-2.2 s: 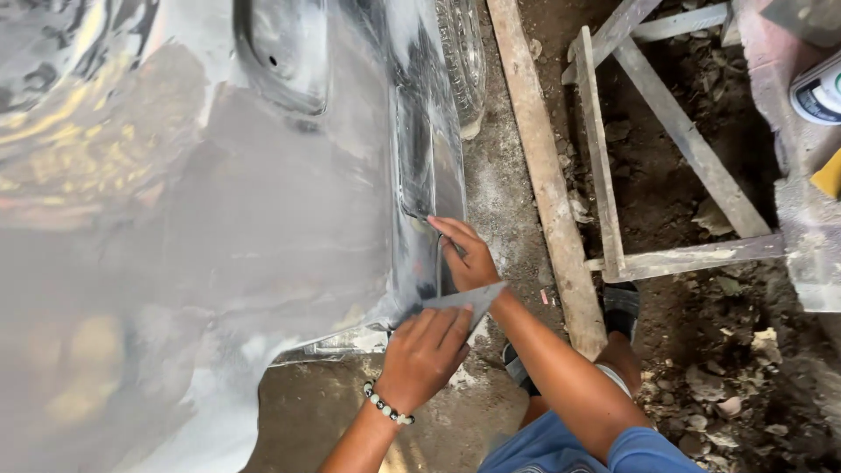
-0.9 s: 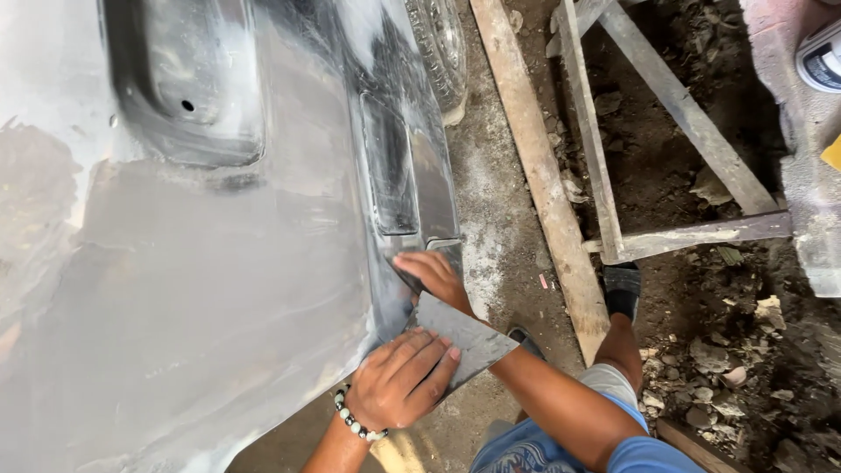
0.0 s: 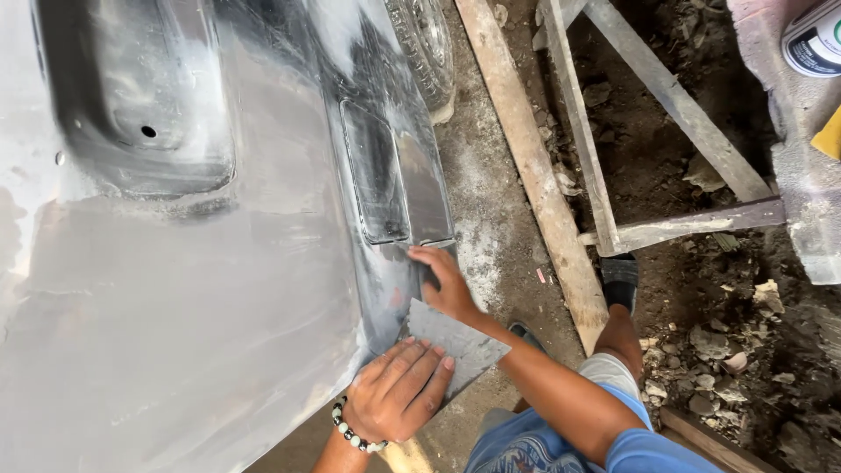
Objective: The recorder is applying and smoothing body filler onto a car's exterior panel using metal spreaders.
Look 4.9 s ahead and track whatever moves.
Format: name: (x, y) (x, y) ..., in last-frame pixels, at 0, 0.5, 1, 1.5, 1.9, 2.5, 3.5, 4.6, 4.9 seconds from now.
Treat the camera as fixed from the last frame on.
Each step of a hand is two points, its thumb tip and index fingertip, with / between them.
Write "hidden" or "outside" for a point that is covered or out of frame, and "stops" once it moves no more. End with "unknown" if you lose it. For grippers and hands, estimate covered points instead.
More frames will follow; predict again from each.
small metal spreader with black grip: (423, 269) (427, 290) (426, 280) (431, 263) (425, 285) (436, 267) (436, 280) (415, 271) (414, 288)
left hand: (440, 375)/(448, 355) (442, 368)/(447, 353) (436, 367)/(445, 351) (444, 372)/(450, 356) (445, 382)/(452, 363) (440, 375)/(447, 360) (434, 373)/(440, 358) (449, 358)/(452, 345) (441, 362)/(446, 347)
right hand: (429, 285)/(411, 257) (433, 299)/(419, 274) (426, 298)/(414, 275) (440, 275)/(418, 250) (442, 293)/(415, 269) (449, 286)/(423, 263) (448, 291)/(418, 270) (426, 284)/(398, 255) (424, 300)/(403, 277)

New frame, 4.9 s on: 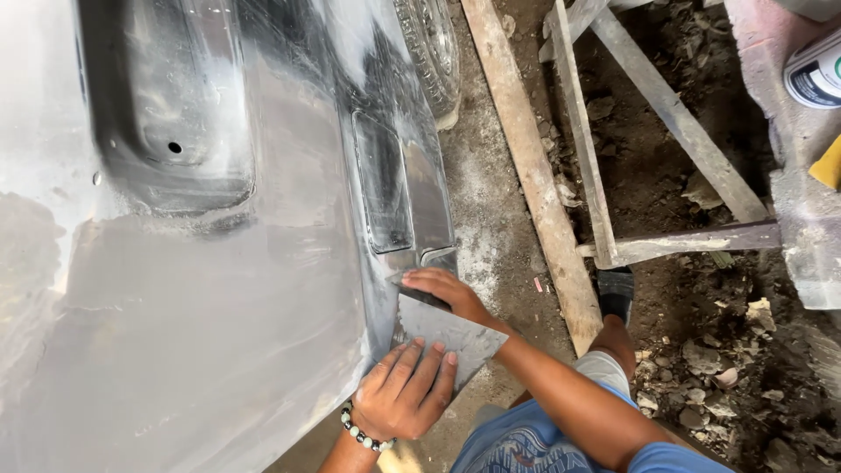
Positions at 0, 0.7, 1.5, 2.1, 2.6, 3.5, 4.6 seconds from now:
small metal spreader with black grip: (418, 292) (413, 281) (429, 272) (414, 258) (410, 260) (425, 258) (499, 286)
right hand: (427, 304)/(407, 280) (415, 300)/(402, 271) (443, 281)/(420, 260) (438, 268)/(417, 254) (443, 270)/(419, 257) (447, 261)/(426, 253) (546, 315)/(496, 313)

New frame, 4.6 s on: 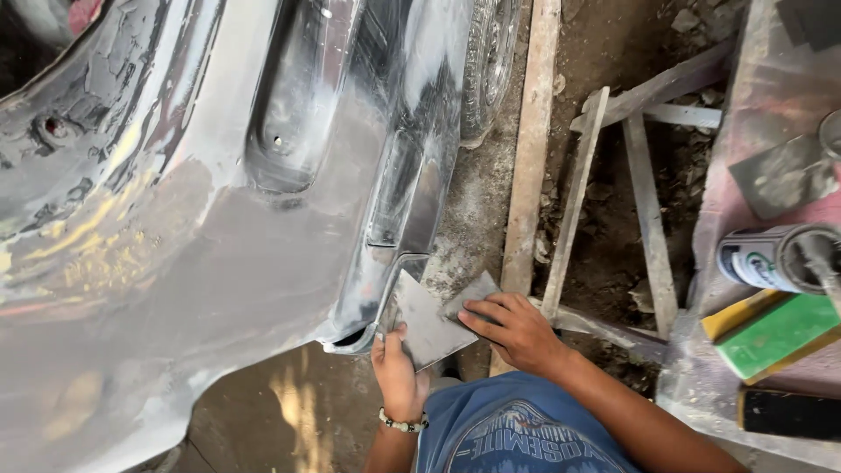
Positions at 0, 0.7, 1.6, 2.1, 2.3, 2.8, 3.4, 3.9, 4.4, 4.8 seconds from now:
large metal spreader: (420, 322) (465, 315) (518, 325) (591, 248) (692, 229) (838, 274) (832, 252) (794, 243) (820, 247) (797, 271)
small metal spreader with black grip: (472, 297) (553, 300) (631, 214) (621, 320) (764, 359) outside outside outside outside outside
left hand: (400, 328)/(402, 319) (442, 326)/(438, 313) (487, 314)/(495, 297) (564, 235)/(571, 223) (678, 212)/(678, 201) outside/(837, 240) outside/(834, 222) (795, 226)/(783, 222) (828, 228)/(816, 218) (817, 254)/(804, 252)
right hand: (492, 333)/(461, 315) (573, 314)/(558, 292) (660, 194)/(619, 209) (632, 316)/(640, 320) (751, 386)/(779, 365) (811, 393)/outside (803, 350)/outside (817, 340)/outside (815, 331)/outside outside

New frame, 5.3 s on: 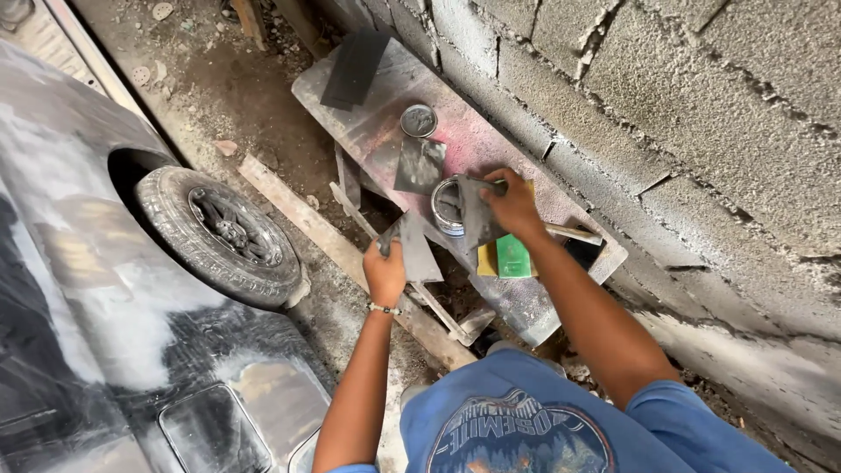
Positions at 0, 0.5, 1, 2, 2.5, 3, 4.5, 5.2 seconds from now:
large metal spreader: (413, 250) (408, 287) (407, 292) (386, 325) (387, 405) outside (336, 444) (343, 418)
small metal spreader with black grip: (478, 210) (479, 181) (504, 191) (420, 288) (386, 388) outside (386, 392) (333, 400)
left hand: (396, 238)/(396, 239) (392, 279)/(394, 284) (390, 285)/(391, 283) (369, 340)/(381, 333) (385, 417)/(383, 405) outside outside/(306, 465) (364, 428)/(350, 418)
right hand: (487, 191)/(494, 179) (458, 169)/(452, 165) (480, 180)/(476, 176) (420, 277)/(422, 270) (384, 382)/(385, 374) outside (382, 380)/(377, 373) (371, 419)/(343, 404)

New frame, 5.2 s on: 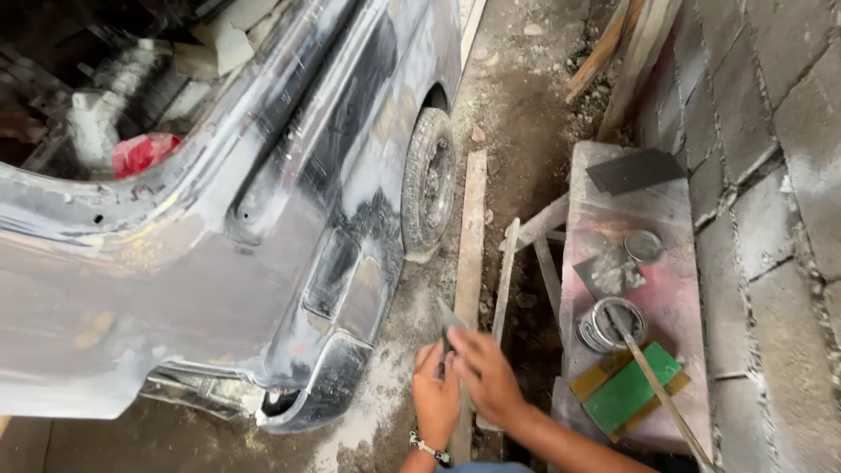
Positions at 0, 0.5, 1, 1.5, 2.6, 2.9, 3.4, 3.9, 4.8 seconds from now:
large metal spreader: (445, 339) (435, 348) (450, 358) (458, 400) (487, 350) (524, 370) (526, 380) (522, 382) (544, 383)
small metal spreader with black grip: (453, 323) (456, 379) (444, 392) (483, 347) (562, 400) (586, 406) (622, 439) (646, 427) (637, 434)
left hand: (451, 360)/(448, 344) (421, 339)/(425, 326) (448, 354)/(465, 356) (450, 367)/(465, 362) (468, 341)/(469, 345) (503, 349)/(512, 358) (512, 354)/(521, 362) (508, 358)/(512, 367) (531, 357)/(537, 366)
right hand: (459, 361)/(454, 332) (481, 392)/(467, 367) (459, 419)/(437, 409) (481, 353)/(471, 330) (574, 385)/(574, 374) (607, 402)/(603, 394) (670, 402)/(642, 387) (669, 380)/(668, 370) (643, 379)/(635, 360)

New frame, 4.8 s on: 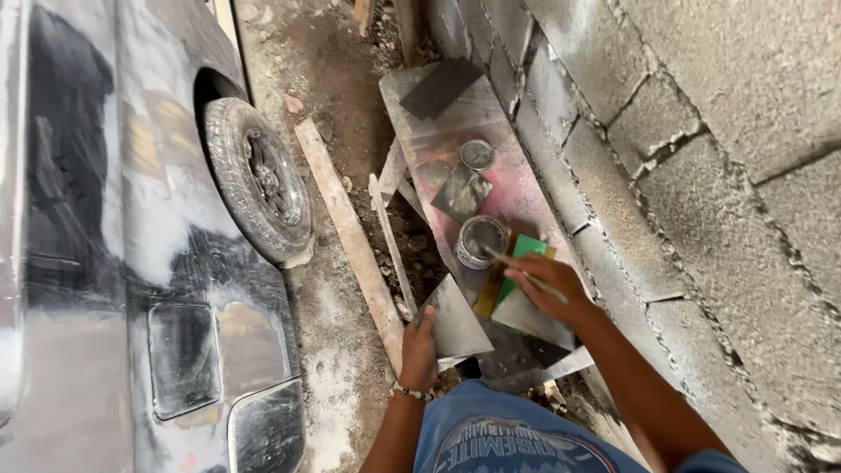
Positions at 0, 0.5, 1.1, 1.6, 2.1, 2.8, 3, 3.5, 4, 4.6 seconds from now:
large metal spreader: (452, 321) (452, 319) (444, 322) (442, 322) (442, 320) (439, 317) (441, 311) (450, 308) (494, 321) (506, 306)
small metal spreader with black grip: (534, 318) (546, 322) (565, 312) (566, 318) (546, 304) (572, 320) (577, 323) (574, 337) (560, 360) (583, 365)
long wooden stirring stick: (523, 272) (529, 278) (543, 259) (546, 266) (535, 253) (559, 268) (566, 270) (556, 286) (543, 299) (578, 309)
left hand: (428, 307)/(441, 308) (428, 307)/(439, 303) (421, 311)/(432, 315) (417, 310)/(431, 310) (418, 309)/(430, 308) (416, 309)/(429, 306) (417, 301)/(430, 301) (426, 296)/(438, 297) (493, 305)/(491, 302) (503, 291)/(496, 292)
right hand: (515, 270)/(503, 257) (514, 285)/(506, 264) (536, 269)/(529, 259) (541, 270)/(533, 256) (527, 259)/(523, 244) (549, 271)/(537, 257) (554, 273)/(545, 258) (552, 294)/(540, 276) (542, 326)/(539, 303) (573, 324)/(564, 307)

